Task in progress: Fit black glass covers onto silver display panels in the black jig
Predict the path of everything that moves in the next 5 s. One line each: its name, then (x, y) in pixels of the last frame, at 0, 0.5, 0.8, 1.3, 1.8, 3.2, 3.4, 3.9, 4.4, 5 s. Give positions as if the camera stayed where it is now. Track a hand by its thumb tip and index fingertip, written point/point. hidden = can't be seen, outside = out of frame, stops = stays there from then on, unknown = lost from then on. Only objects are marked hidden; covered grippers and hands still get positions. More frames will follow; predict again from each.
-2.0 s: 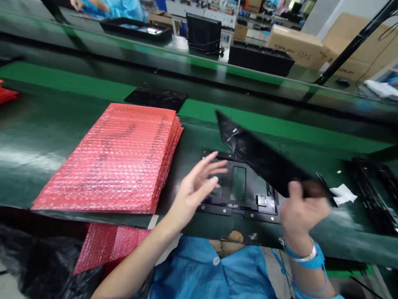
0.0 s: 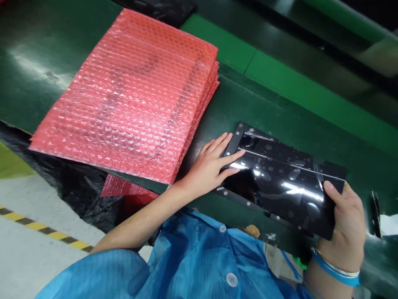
display panel with silver back and black glass front: (289, 181) (284, 178) (267, 172) (256, 168) (261, 169) (267, 143) (265, 144) (306, 135) (302, 120) (309, 89)
left hand: (236, 169)/(244, 153) (239, 171)/(244, 152) (240, 169)/(249, 154) (292, 232)/(302, 213) (292, 165)/(295, 146) (248, 103)/(241, 111) (244, 102)/(236, 110) (287, 149)/(272, 147) (277, 136)/(261, 135) (265, 123)/(259, 113)

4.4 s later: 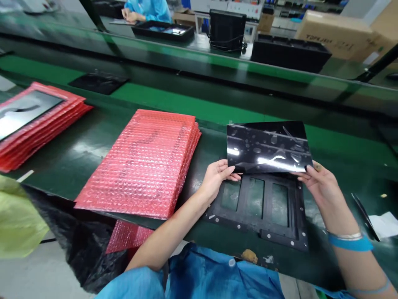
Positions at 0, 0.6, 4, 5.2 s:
display panel with silver back and black glass front: (269, 147) (212, 110) stops
display panel with silver back and black glass front: hidden hidden (151, 153) (132, 138)
thin black plastic frame: outside outside (277, 141) (249, 208)
left hand: (240, 167)/(235, 167) (230, 160)/(228, 152) (137, 154)/(127, 152) (116, 166)/(96, 161)
right hand: (302, 167)/(305, 164) (296, 135)/(298, 137) (297, 170)/(291, 153) (268, 220)/(258, 202)

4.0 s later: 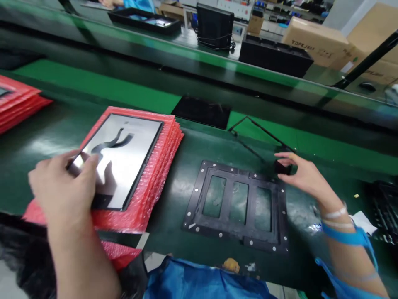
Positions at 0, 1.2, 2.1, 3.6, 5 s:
display panel with silver back and black glass front: (121, 159) (87, 144) (280, 177) (258, 210) (252, 205)
thin black plastic frame: (261, 145) (228, 223) (238, 226) hidden hidden
left hand: (102, 160)/(88, 159) (62, 179)/(32, 175) (223, 205)/(218, 157) (209, 209)/(207, 179) (210, 207)/(214, 191)
right hand: (280, 175)/(275, 158) (250, 232)/(238, 215) (294, 206)/(297, 195) (278, 201)/(284, 198) (275, 190)/(291, 208)

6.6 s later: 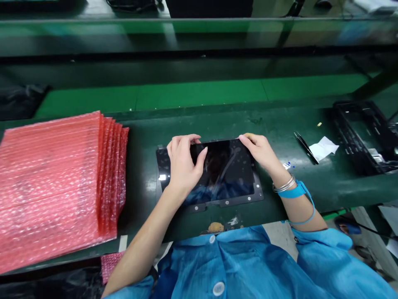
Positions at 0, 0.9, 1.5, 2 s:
display panel with silver back and black glass front: (215, 170) (186, 151) (209, 126) (185, 105)
left hand: (205, 149)/(201, 141) (123, 148)/(134, 149) (182, 160)/(184, 157) (134, 150)/(147, 143)
right hand: (237, 135)/(244, 147) (230, 146)/(232, 154) (251, 128)/(249, 137) (219, 103)/(219, 104)

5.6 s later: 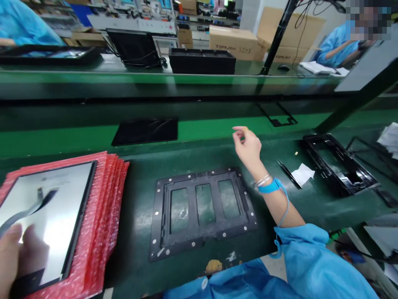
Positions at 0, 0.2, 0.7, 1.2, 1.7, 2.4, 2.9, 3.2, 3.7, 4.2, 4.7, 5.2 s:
display panel with silver back and black glass front: hidden hidden hidden (52, 230) (51, 228) outside (165, 212) (181, 217) (225, 182) (222, 206) (223, 205) (215, 209)
thin black plastic frame: (277, 113) (277, 113) (258, 108) (193, 139) (183, 229) (197, 220) (216, 203) (216, 203) (216, 203) hidden hidden hidden
right hand: (236, 137)/(233, 131) (253, 132)/(259, 123) (263, 125)/(270, 118) (232, 152)/(226, 136) (249, 222)/(228, 215) (237, 227)/(224, 215) (204, 247)/(179, 247) (212, 234)/(196, 229) (245, 184)/(252, 181) (233, 198)/(237, 190) (233, 197)/(238, 187) (230, 195)/(236, 186)

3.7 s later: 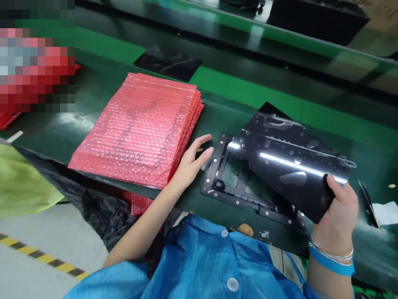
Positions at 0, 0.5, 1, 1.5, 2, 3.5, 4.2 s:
display panel with silver back and black glass front: (292, 162) (276, 182) (275, 182) (271, 181) (268, 180) (259, 173) (270, 172)
left hand: (214, 150)/(213, 138) (226, 175)/(223, 145) (226, 175)/(226, 148) (225, 176)/(231, 156) (227, 177)/(230, 156) (276, 171)/(277, 155) (268, 146)/(269, 138)
right hand: (325, 175)/(332, 177) (301, 181)/(305, 176) (299, 181)/(304, 175) (297, 177)/(302, 172) (297, 175)/(301, 173) (303, 154)/(309, 164) (318, 153)/(315, 172)

